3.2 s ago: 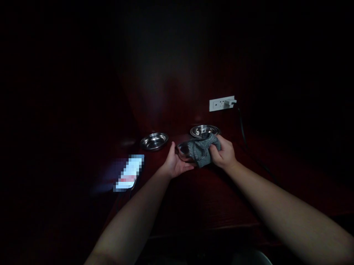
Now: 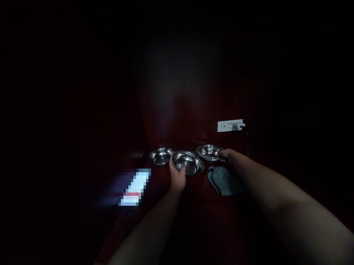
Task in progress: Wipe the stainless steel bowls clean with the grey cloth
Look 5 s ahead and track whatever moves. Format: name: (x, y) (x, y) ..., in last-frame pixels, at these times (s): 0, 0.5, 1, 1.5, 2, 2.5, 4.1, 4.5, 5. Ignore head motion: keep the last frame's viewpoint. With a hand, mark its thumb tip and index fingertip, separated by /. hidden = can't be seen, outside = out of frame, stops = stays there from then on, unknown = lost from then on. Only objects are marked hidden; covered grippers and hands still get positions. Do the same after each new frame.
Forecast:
stainless steel bowl: (187, 163) (190, 161) (203, 156) (207, 155) hidden hidden hidden hidden hidden
left hand: (183, 165)/(171, 158) (186, 163)/(174, 157) (194, 157)/(188, 154) (199, 156)/(191, 151) (200, 156)/(194, 151) (201, 156)/(194, 151) (171, 161)/(170, 161) (170, 161)/(169, 160) (168, 153)/(167, 152)

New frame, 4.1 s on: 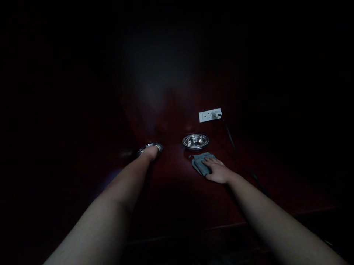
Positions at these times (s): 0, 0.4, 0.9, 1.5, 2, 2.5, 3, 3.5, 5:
grey cloth: (204, 163) (204, 163) (203, 163) (202, 159) (216, 158) (212, 156) (213, 153) (199, 142) (187, 168)
stainless steel bowl: (152, 149) (152, 150) (152, 150) (175, 143) (195, 163) stops
left hand: (159, 154)/(158, 154) (158, 155)/(157, 154) (154, 147)/(154, 147) (166, 151)/(169, 148) (182, 178)/(188, 177) (180, 168)/(173, 154) (186, 168)/(184, 160) (186, 168)/(184, 157) (180, 160)/(185, 158)
right hand: (206, 177)/(202, 161) (206, 176)/(202, 161) (209, 174)/(202, 161) (209, 163)/(206, 161) (213, 152)/(208, 155) (206, 158)/(206, 159) (211, 155)/(212, 158) (199, 152)/(201, 149) (191, 178)/(193, 180)

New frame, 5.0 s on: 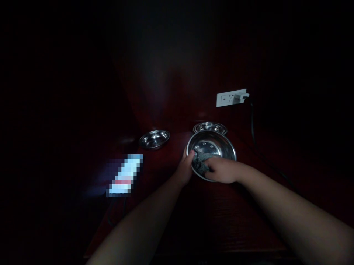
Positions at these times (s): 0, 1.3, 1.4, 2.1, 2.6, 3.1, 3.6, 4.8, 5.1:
grey cloth: (202, 163) (198, 148) (198, 148) (200, 160) (199, 160) (200, 159) (197, 162) (197, 156) (196, 157)
stainless steel bowl: (211, 155) (213, 158) (213, 158) (206, 153) (206, 154) (206, 153) (201, 148) (200, 145) (199, 146)
left hand: (192, 151)/(197, 150) (191, 149)/(198, 146) (190, 149)/(197, 146) (191, 148)/(192, 144) (192, 148)/(191, 143) (191, 149)/(191, 144) (198, 155)/(188, 144) (193, 149)/(196, 146) (193, 150)/(195, 147)
right hand: (205, 174)/(206, 176) (200, 161)/(194, 161) (199, 163)/(194, 164) (204, 172)/(200, 168) (201, 170)/(199, 169) (201, 170)/(196, 168) (201, 158)/(194, 166) (199, 171)/(188, 157) (199, 170)/(188, 159)

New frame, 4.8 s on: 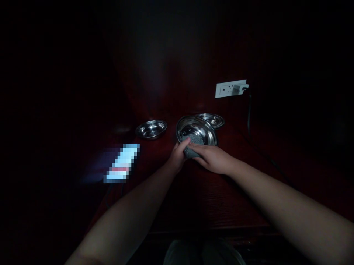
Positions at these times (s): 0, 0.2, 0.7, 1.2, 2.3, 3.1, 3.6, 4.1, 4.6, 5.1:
grey cloth: (193, 146) (193, 146) (194, 148) hidden (202, 138) (205, 139) (205, 142) (204, 142) (205, 144) (207, 144)
left hand: (189, 138)/(192, 137) (189, 139)/(192, 137) (187, 138)/(190, 137) (187, 139)/(186, 134) (203, 152)/(189, 133) (197, 152)/(189, 134) (194, 151)/(189, 136) (190, 148)/(188, 136) (189, 151)/(191, 142) (191, 146)/(190, 138)
right hand: (195, 159)/(184, 146) (195, 159)/(184, 148) (194, 159)/(189, 156) unknown

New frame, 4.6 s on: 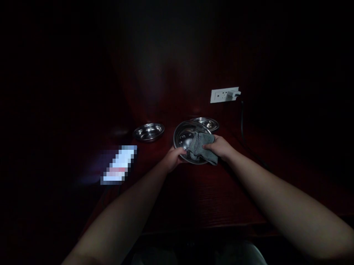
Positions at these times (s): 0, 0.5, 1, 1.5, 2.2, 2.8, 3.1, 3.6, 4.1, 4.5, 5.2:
left hand: (187, 153)/(188, 145) (188, 149)/(187, 141) (181, 148)/(184, 143) (181, 150)/(186, 145) (184, 147)/(186, 142) (181, 145)/(187, 142) (182, 146)/(187, 142) (182, 148)/(187, 144) (181, 148)/(188, 145) (181, 148)/(188, 145) (182, 140)/(185, 136)

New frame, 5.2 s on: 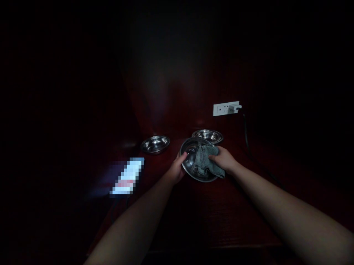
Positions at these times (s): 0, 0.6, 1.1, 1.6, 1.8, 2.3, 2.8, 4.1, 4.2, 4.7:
left hand: (187, 152)/(190, 148) (186, 152)/(194, 153) stops

